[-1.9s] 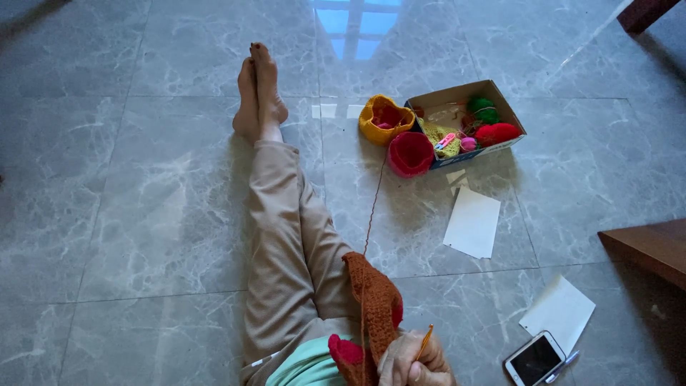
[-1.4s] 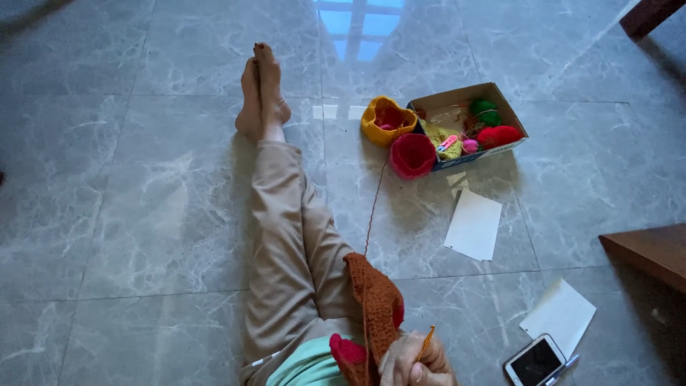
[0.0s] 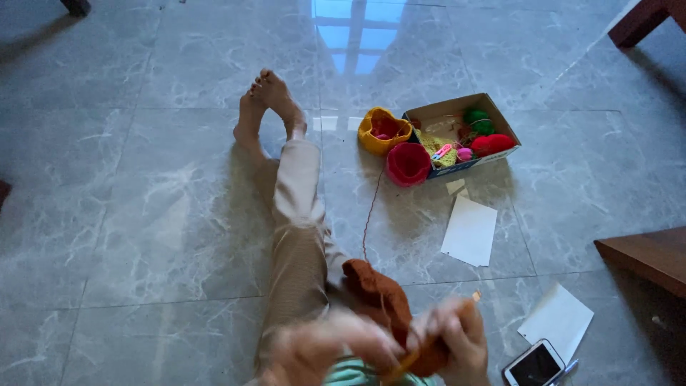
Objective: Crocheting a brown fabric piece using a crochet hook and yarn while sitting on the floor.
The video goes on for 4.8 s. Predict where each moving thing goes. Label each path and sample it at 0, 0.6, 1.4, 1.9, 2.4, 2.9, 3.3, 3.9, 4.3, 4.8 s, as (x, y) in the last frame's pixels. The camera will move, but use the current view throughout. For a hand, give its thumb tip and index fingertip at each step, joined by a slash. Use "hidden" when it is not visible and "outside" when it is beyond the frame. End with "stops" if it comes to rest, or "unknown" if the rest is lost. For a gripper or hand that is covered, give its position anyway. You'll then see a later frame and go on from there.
brown and red crocheted piece: (384, 306) (435, 301) (466, 322) (490, 339) (365, 300) (356, 300) (354, 303) (358, 302) (366, 305) (360, 294)
orange crochet hook: (413, 357) (471, 288) (487, 308) (499, 323) (388, 284) (376, 289) (368, 319) (385, 327) (378, 307) (382, 311)
brown yarn strand: hidden (236, 268) hidden hidden (220, 266) (218, 263) (218, 263) (224, 260) stops
right hand: (448, 323)/(437, 329) (512, 272)/(502, 271) unknown

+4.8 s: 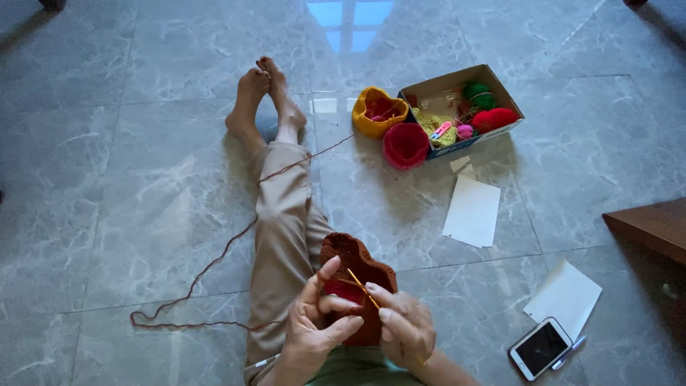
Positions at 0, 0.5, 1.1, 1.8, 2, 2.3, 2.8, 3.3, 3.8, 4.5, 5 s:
orange crochet hook: (375, 303) (394, 291) (402, 313) (412, 315) (398, 311) (372, 311) (408, 315) (368, 307) (412, 309) (372, 301) (402, 298)
left hand: (355, 324)/(336, 263) (349, 324)/(344, 280) (346, 316)/(336, 283) (342, 316)/(326, 306) (351, 317)/(334, 263) (359, 319)/(323, 268) (338, 320)/(319, 253) (364, 324)/(323, 260) (331, 332)/(339, 282) (353, 323)/(337, 267) (342, 319)/(343, 283)
right hand: (385, 321)/(387, 313) (421, 281)/(403, 286) (411, 316)/(405, 312) (437, 320)/(421, 312) (420, 314)/(404, 308) (374, 326)/(373, 315) (424, 317)/(413, 311) (367, 318)/(365, 309) (430, 309)/(414, 306) (388, 322)/(383, 315) (430, 293)/(412, 295)

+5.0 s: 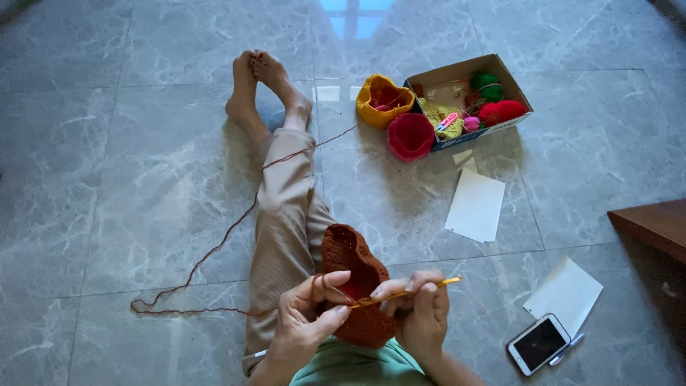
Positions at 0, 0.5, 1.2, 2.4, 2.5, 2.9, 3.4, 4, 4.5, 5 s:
brown and red crocheted piece: (355, 283) (358, 277) (356, 278) (358, 275) (359, 273) (349, 284) (357, 275) (346, 288) (356, 279) (343, 308)
orange crochet hook: (405, 293) (378, 327) (406, 304) (387, 309) (376, 301) (410, 309) (380, 309) (420, 314) (401, 295) (349, 313)
left hand: (344, 313)/(346, 276) (355, 317)/(346, 265) (349, 314)/(335, 256) (368, 315)/(327, 248) (369, 316)/(320, 249) (337, 316)/(322, 244) (367, 319)/(326, 251) (331, 331)/(335, 264) (356, 326)/(330, 247) (356, 338)/(310, 230)
right hand: (434, 289)/(415, 291) (381, 344)/(381, 334) (424, 307)/(409, 301) (392, 313)/(392, 307) (375, 314)/(372, 303) (424, 318)/(412, 311) (379, 323)/(376, 310) (440, 313)/(423, 313) (419, 301)/(407, 296) (384, 293)/(363, 296)

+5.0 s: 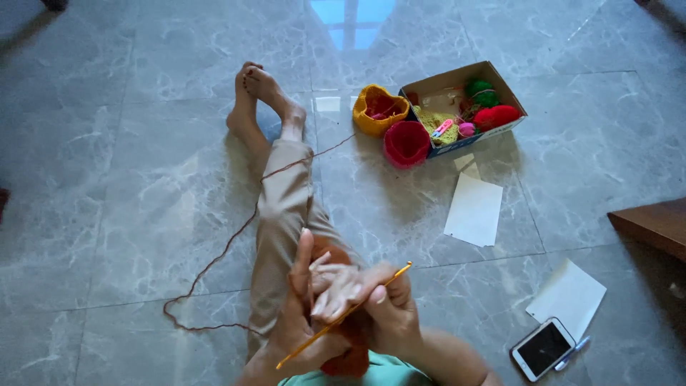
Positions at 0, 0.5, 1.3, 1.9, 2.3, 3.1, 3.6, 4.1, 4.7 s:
brown and red crocheted piece: (341, 311) (265, 310) (276, 321) (266, 331) (273, 328) (267, 332) (263, 337) (267, 321) (281, 311)
orange crochet hook: (345, 315) (360, 243) (395, 247) (388, 250) (396, 264) (390, 289) (397, 271) (409, 284) (370, 298)
brown yarn strand: (220, 257) (225, 262) (207, 279) (269, 151) (263, 149) (261, 155) (298, 170) (270, 157) (254, 205)
left hand: (355, 341)/(307, 237) (336, 277)/(316, 227) (339, 268)/(301, 225) (323, 275)/(315, 218) (343, 276)/(306, 216) (369, 289)/(325, 228) (365, 306)/(341, 236) (356, 313)/(344, 242) (366, 313)/(351, 243)
right hand: (378, 294)/(359, 298) (388, 232)/(372, 237) (418, 244)/(403, 242) (410, 244)/(397, 246) (416, 259)/(400, 258) (390, 291)/(389, 286) (423, 260)/(407, 262) (425, 278)/(412, 276) (380, 326)/(382, 318)

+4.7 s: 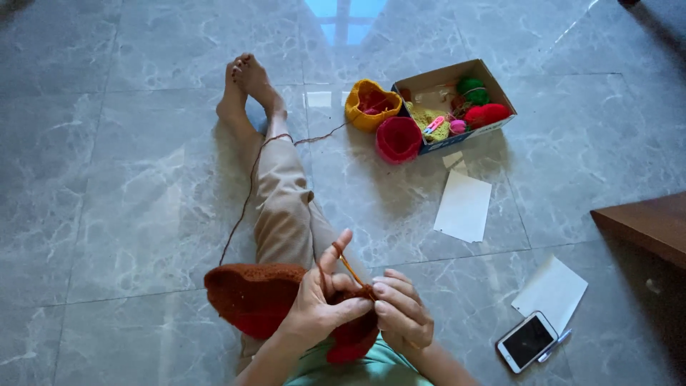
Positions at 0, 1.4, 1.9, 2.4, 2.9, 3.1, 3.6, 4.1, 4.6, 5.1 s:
brown and red crocheted piece: (277, 302) (286, 303) (278, 301) (287, 303) (278, 300) (278, 301) (292, 302) (319, 304) (286, 299) (280, 299)
orange crochet hook: (368, 289) (378, 291) (418, 294) (377, 289) (416, 297) (415, 291) (392, 288) (403, 285) (417, 284) (418, 285)
brown yarn strand: (250, 193) (249, 202) (255, 175) (256, 174) (257, 169) (257, 170) (258, 169) (259, 163) stops
left hand: (363, 305)/(349, 235) (360, 303)/(340, 234) (347, 301)/(341, 243) (363, 306)/(337, 239) (337, 310)/(336, 288) (343, 308)/(338, 284) (372, 303)/(331, 232) (308, 293)/(319, 286) (368, 297)/(325, 223) (363, 307)/(339, 228)
right hand: (377, 318)/(379, 310) (391, 306)/(391, 300) (437, 296)/(424, 291) (388, 312)/(384, 300) (434, 299)/(422, 293) (442, 283)/(428, 284) (409, 287)/(393, 287) (427, 277)/(410, 281) (438, 281)/(421, 279) (440, 281)/(424, 275)

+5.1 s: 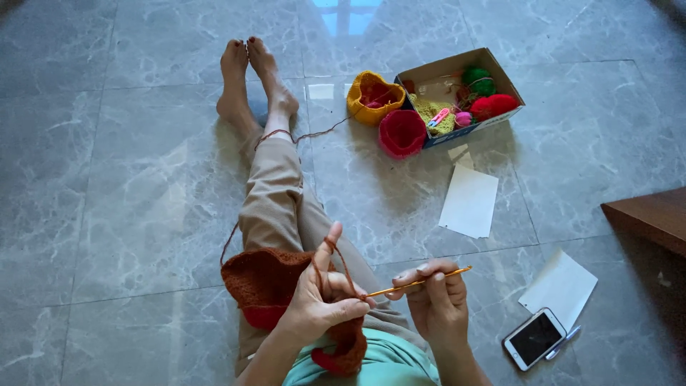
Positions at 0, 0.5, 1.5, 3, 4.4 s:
orange crochet hook: (418, 282) (416, 282) (415, 279) (422, 285) (398, 282)
left hand: (363, 305)/(338, 225) (364, 306)/(343, 227) (364, 308)/(334, 228) (370, 295)/(331, 226) (364, 288)/(327, 229)
right hand: (440, 278)/(424, 272) (437, 276)/(421, 271) (441, 273)/(424, 267) (426, 289)/(418, 280) (398, 287)/(396, 280)

